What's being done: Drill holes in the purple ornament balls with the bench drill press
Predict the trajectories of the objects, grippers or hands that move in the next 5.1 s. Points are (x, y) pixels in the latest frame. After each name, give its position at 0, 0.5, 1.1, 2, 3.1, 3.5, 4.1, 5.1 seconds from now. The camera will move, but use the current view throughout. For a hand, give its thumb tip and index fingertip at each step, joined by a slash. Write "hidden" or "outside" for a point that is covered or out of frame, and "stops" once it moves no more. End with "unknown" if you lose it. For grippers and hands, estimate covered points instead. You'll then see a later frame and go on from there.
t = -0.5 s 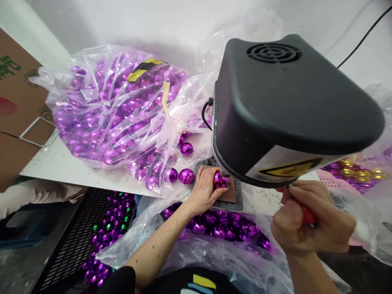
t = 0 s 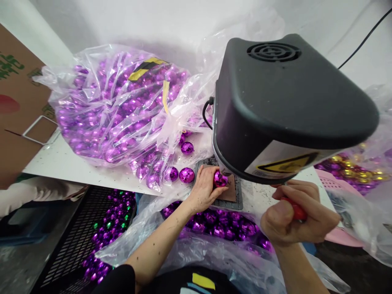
drill press feed lever with red grip: (295, 210) (321, 188) (375, 142) (373, 142) (303, 209) (295, 208) (336, 186) (347, 167)
purple ornament ball: (187, 176) (187, 176) (185, 175) (215, 178) (220, 178) (220, 179) (219, 179) hidden
purple ornament ball: (187, 148) (187, 148) (187, 148) (187, 148) (187, 148) (187, 148) (187, 148) (196, 154)
left hand: (226, 186)/(222, 171) (227, 186)/(221, 169) (201, 196)/(199, 174) (220, 182)/(217, 170) (227, 183)/(224, 173) (227, 183)/(224, 171) (228, 182)/(223, 173) (201, 154)/(200, 150)

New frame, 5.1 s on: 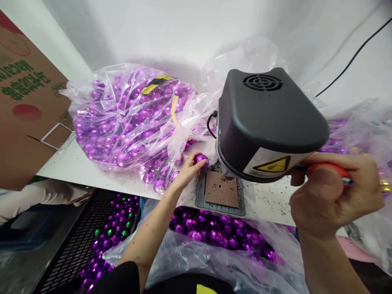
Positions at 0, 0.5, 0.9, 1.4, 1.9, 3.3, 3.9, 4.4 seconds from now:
drill press feed lever with red grip: (328, 171) (329, 169) (327, 169) (330, 172) (329, 175) (291, 211) (322, 173) hidden
purple ornament ball: (201, 160) (211, 178) (219, 182) (223, 184) (224, 185) (224, 184) (223, 184) hidden
left hand: (205, 160)/(204, 157) (217, 182)/(212, 170) (223, 189)/(221, 174) (223, 189)/(223, 175) (229, 191)/(225, 176) (228, 190)/(227, 183) (229, 189)/(226, 178) (205, 205)/(204, 182)
right hand: (311, 162)/(298, 159) (320, 164)/(301, 160) (314, 164)/(299, 159) (317, 165)/(300, 160) (313, 168)/(299, 163) (274, 202)/(271, 194) (313, 168)/(295, 164) unknown

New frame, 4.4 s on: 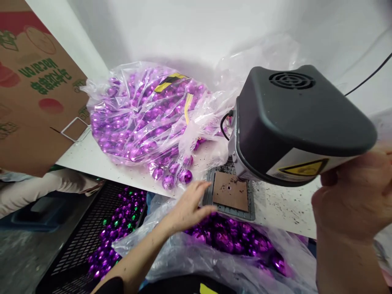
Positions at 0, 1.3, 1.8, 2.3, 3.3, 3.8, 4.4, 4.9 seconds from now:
drill press feed lever with red grip: hidden (382, 163) (386, 162) (345, 209) (313, 218) (359, 188) (382, 158) (382, 151)
purple ornament ball: (186, 176) (186, 176) (186, 176) (186, 176) (186, 176) (186, 176) (184, 174) (206, 178)
purple ornament ball: (187, 161) (228, 183) (232, 186) (234, 186) (234, 186) (234, 185) hidden hidden
left hand: (213, 206)/(213, 182) (233, 190)/(231, 174) (238, 193)/(232, 177) (239, 191)/(236, 179) (238, 191)/(237, 179) (239, 190)/(236, 177) (195, 186)/(198, 174) (203, 173)/(208, 168)

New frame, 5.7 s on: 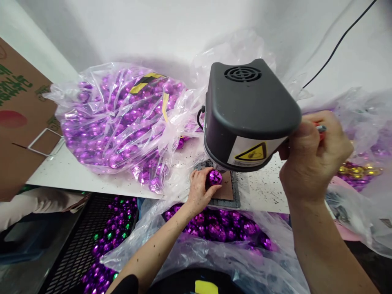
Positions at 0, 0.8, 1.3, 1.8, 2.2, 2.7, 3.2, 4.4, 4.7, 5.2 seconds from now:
drill press feed lever with red grip: (317, 129) (285, 194) (278, 197) (292, 178) (309, 156) hidden hidden (312, 149) (312, 150) (298, 183)
purple ornament ball: (214, 178) (218, 180) (218, 179) (217, 180) (208, 213) hidden hidden hidden hidden hidden
purple ornament ball: hidden hidden hidden hidden hidden hidden (188, 152) (209, 177) (217, 179) (218, 179)
left hand: (219, 184)/(214, 170) (221, 186)/(217, 171) (221, 186)/(217, 171) (221, 185)/(218, 170) (210, 220)/(214, 198) (148, 172)/(146, 169) (186, 173)/(192, 165) (215, 183)/(210, 169) (221, 186)/(218, 171) (223, 185)/(219, 170)
right hand: (303, 121)/(285, 132) (263, 188)/(271, 176) (260, 188)/(262, 180) unknown

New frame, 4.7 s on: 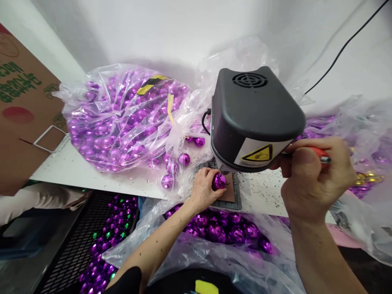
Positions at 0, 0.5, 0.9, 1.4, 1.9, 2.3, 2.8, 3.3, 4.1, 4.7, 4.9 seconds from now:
drill press feed lever with red grip: (315, 154) (301, 185) (286, 197) (280, 199) (288, 195) (322, 145) (319, 143) (318, 142) (321, 140) stops
purple ornament ball: (184, 159) (184, 159) (184, 159) (184, 159) (184, 159) (184, 159) (183, 154) (196, 164) (196, 180) (207, 183) (209, 181)
left hand: (223, 188)/(220, 172) (225, 186)/(221, 172) (225, 186)/(222, 173) (225, 186)/(223, 174) (225, 185)/(220, 172) (233, 229)/(234, 203) (185, 157)/(186, 149) (186, 161)/(188, 154) (202, 184)/(196, 170) (213, 188)/(210, 174) (214, 187)/(211, 170)
right hand: (295, 147)/(286, 150) (280, 176)/(283, 167) (268, 187)/(267, 180) (265, 191)/(263, 183) (280, 180)/(276, 170) (305, 135)/(286, 142) (298, 135)/(285, 142) (299, 131)/(286, 141) (304, 129)/(286, 138) stops

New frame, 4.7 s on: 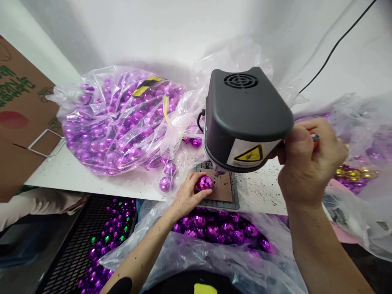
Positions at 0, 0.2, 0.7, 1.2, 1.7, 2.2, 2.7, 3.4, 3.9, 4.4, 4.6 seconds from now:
drill press feed lever with red grip: (311, 137) (311, 137) (312, 137) (302, 171) (283, 197) (279, 201) (289, 187) (308, 162) stops
purple ornament ball: (205, 184) (207, 182) (216, 181) (217, 179) (217, 179) (217, 179) (217, 180) hidden hidden hidden hidden
purple ornament ball: (165, 185) (165, 185) (165, 185) (165, 185) (165, 185) (165, 185) (165, 185) (169, 182) (180, 178) (181, 176) (179, 172)
left hand: (210, 189)/(208, 174) (212, 188)/(209, 171) (221, 185)/(218, 173) (222, 186)/(219, 174) (224, 189)/(220, 174) (224, 189)/(220, 174) (223, 186)/(219, 174) (177, 186)/(170, 177) (173, 179)/(170, 173) (183, 180)/(184, 168) (180, 174)/(177, 164)
right hand: (294, 127)/(279, 137) (293, 128)/(278, 138) (293, 129)/(278, 138) (280, 162)/(279, 157) (266, 184)/(262, 179) (262, 189)/(260, 182) unknown

